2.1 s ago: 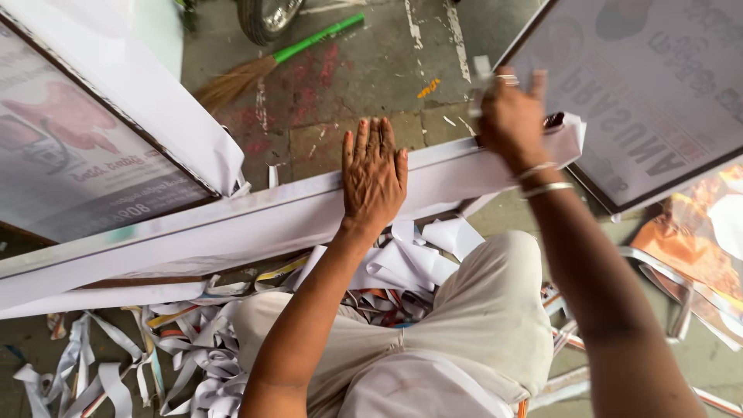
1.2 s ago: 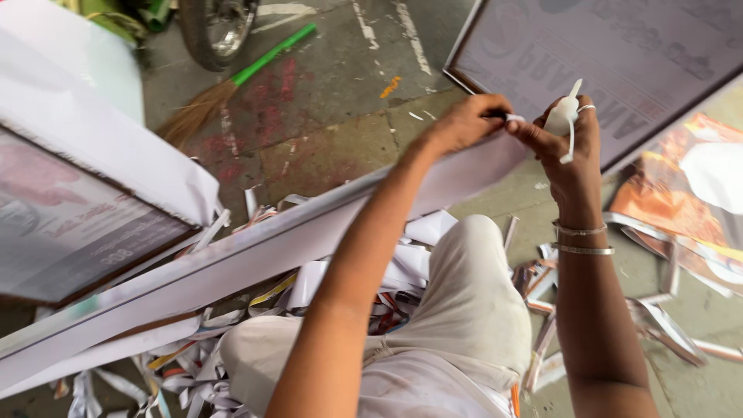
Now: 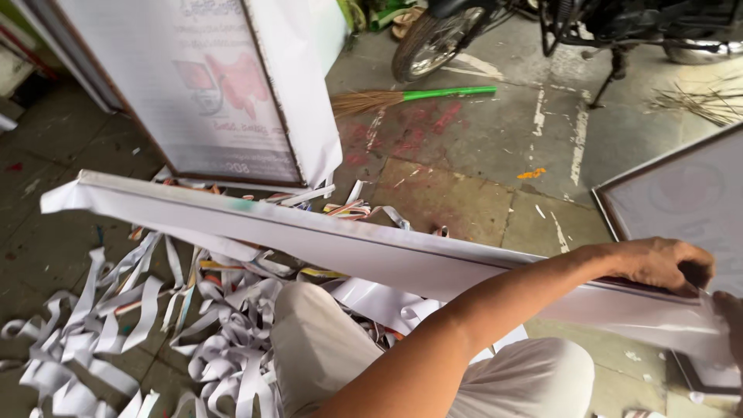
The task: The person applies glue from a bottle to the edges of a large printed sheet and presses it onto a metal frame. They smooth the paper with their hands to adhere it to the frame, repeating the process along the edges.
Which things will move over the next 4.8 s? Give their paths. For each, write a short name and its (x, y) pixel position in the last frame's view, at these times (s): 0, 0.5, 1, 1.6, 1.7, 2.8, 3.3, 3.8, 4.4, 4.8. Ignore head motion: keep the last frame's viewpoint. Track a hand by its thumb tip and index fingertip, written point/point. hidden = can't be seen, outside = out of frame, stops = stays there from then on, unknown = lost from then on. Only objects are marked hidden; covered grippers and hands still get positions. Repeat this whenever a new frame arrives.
metal frame covered with a printed white sheet: (360, 258) (418, 283) (429, 290) (410, 276) (404, 274) (418, 282) (413, 273) (403, 257) (374, 267) (381, 264)
small white glue bottle: outside outside outside outside outside (723, 367) outside (705, 346) outside hidden
left hand: (702, 296)/(721, 281) (698, 321)/(700, 310) (697, 328)/(702, 323) (699, 316)/(696, 305) (698, 316)/(693, 304) (697, 314)/(694, 322) (710, 327)/(691, 321) (702, 300)/(678, 302) (696, 323)/(676, 328) (706, 329)/(680, 326)
right hand: (697, 284)/(670, 308) outside outside outside outside (705, 356)/(730, 359) outside (703, 341)/(735, 350) outside outside

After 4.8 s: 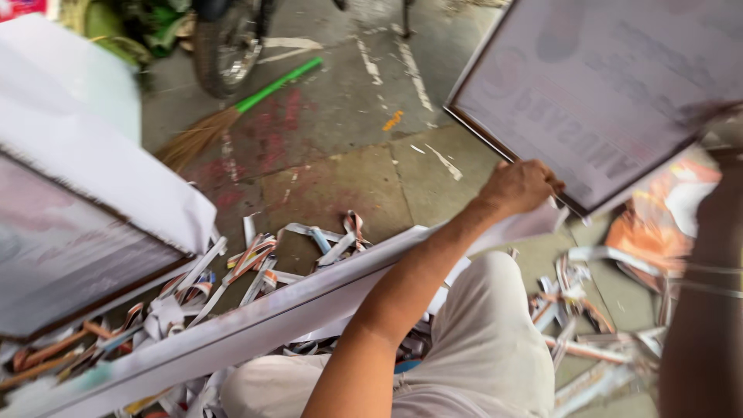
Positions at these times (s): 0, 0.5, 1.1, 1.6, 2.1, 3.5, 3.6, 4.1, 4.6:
metal frame covered with a printed white sheet: (296, 304) (286, 308) (265, 306) (325, 249) (190, 189) (266, 314) (267, 320) (291, 317) (276, 321)
small white glue bottle: hidden hidden hidden (601, 278) (506, 162) (320, 277) (370, 243) (465, 199) (356, 281)
left hand: (565, 186)/(550, 193) (559, 174)/(539, 176) (397, 232)/(372, 197) (300, 206)/(268, 191) unknown
right hand: (674, 123)/(682, 122) (705, 200)/(716, 203) (667, 219)/(675, 228) (622, 252)/(598, 258) (491, 144)/(488, 119) (302, 284)/(284, 257) (344, 253)/(332, 224) (449, 225)/(453, 206) (356, 299)/(340, 278)

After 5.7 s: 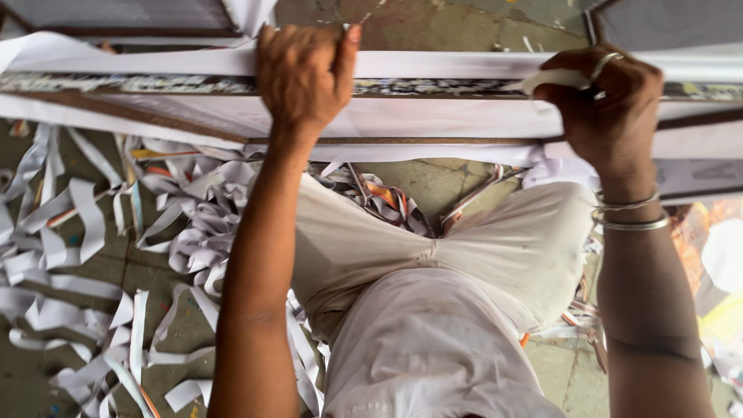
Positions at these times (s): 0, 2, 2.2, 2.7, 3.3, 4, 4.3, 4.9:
metal frame covered with a printed white sheet: (401, 116) (419, 103) (419, 106) (415, 99) (419, 90) (394, 97) (388, 99) (413, 97)
small white glue bottle: (557, 81) (536, 90) (531, 105) (512, 114) (510, 109) (533, 96) outside outside
left hand: (351, 34)/(331, 63) (373, 60)/(375, 72) (369, 74)/(372, 90) (381, 78)/(371, 90) (409, 86)/(394, 54) (487, 39)/(468, 59) (488, 48)/(471, 59) (411, 77)/(404, 14)
right hand: (544, 86)/(546, 74) (544, 87)/(554, 58) (541, 101)/(546, 79) (512, 107)/(532, 88) (514, 100)/(518, 89) (523, 97)/(526, 75) outside (532, 15)/outside

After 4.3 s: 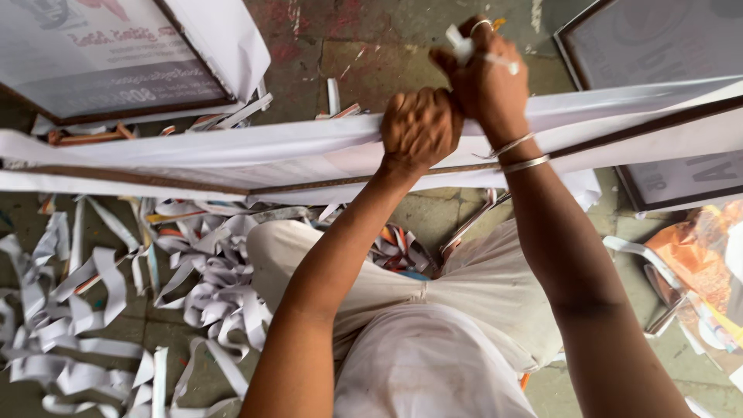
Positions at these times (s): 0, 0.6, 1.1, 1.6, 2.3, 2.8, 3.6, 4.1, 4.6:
metal frame covered with a printed white sheet: (366, 157) (392, 149) (412, 147) (402, 149) (318, 173) (272, 172) (288, 157) (281, 175) (273, 195)
small white glue bottle: (463, 48) (533, 40) (481, 42) (472, 51) hidden hidden (26, 164) (162, 149) (241, 129)
left hand: (455, 99)/(442, 110) (385, 134)/(368, 79) (383, 125)/(381, 78) (370, 119)/(381, 76) (25, 159)/(10, 156) (40, 137)/(41, 131) (42, 136)/(55, 128) unknown
right hand: (448, 48)/(474, 34) (498, 58)/(538, 37) (470, 56)/(505, 19) (453, 53)/(479, 35) unknown

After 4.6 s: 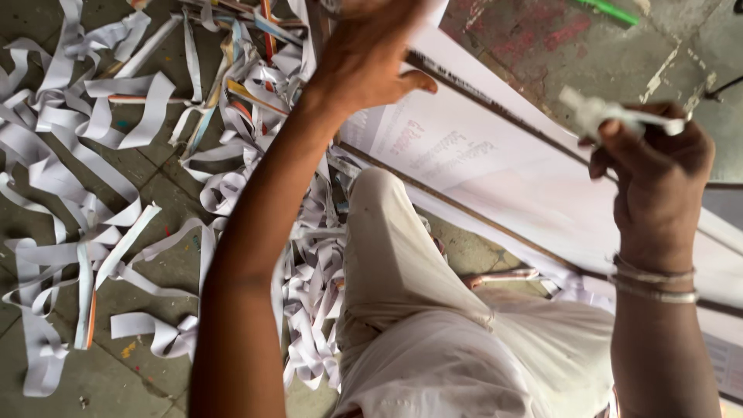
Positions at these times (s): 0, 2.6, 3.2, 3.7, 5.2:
metal frame covered with a printed white sheet: (511, 174) (527, 183) (534, 193) (507, 171) (499, 174)
small white glue bottle: (598, 116) (480, 59) (495, 38) outside (350, 5)
right hand: (603, 119)/(619, 112) (472, 65)/(503, 43) (472, 52)/(516, 26) outside (346, 12)/outside

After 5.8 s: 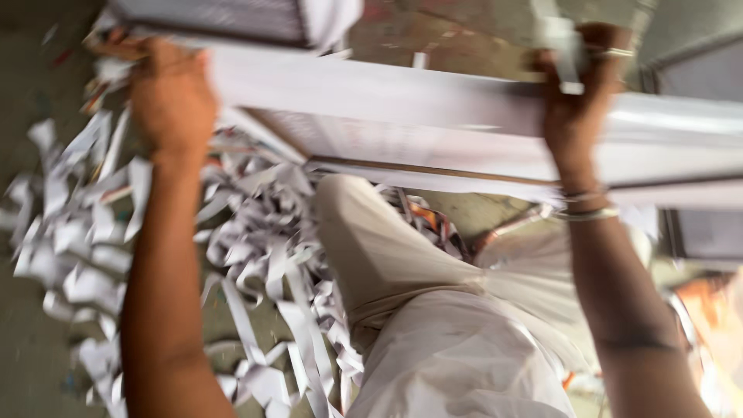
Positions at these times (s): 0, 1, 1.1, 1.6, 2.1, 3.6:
metal frame covered with a printed white sheet: (447, 134) (443, 130) (440, 136) (443, 138) (446, 137) (469, 115)
small white glue bottle: (557, 42) outside outside outside (670, 115) hidden
left hand: (202, 55)/(175, 58) (279, 77)/(295, 46) (310, 82)/(324, 56) (564, 93)/(563, 88) (593, 80)/(557, 89) (620, 80)/(615, 88)
right hand: (543, 49)/(573, 29) outside outside (728, 168)/outside (650, 113)/(677, 104) unknown

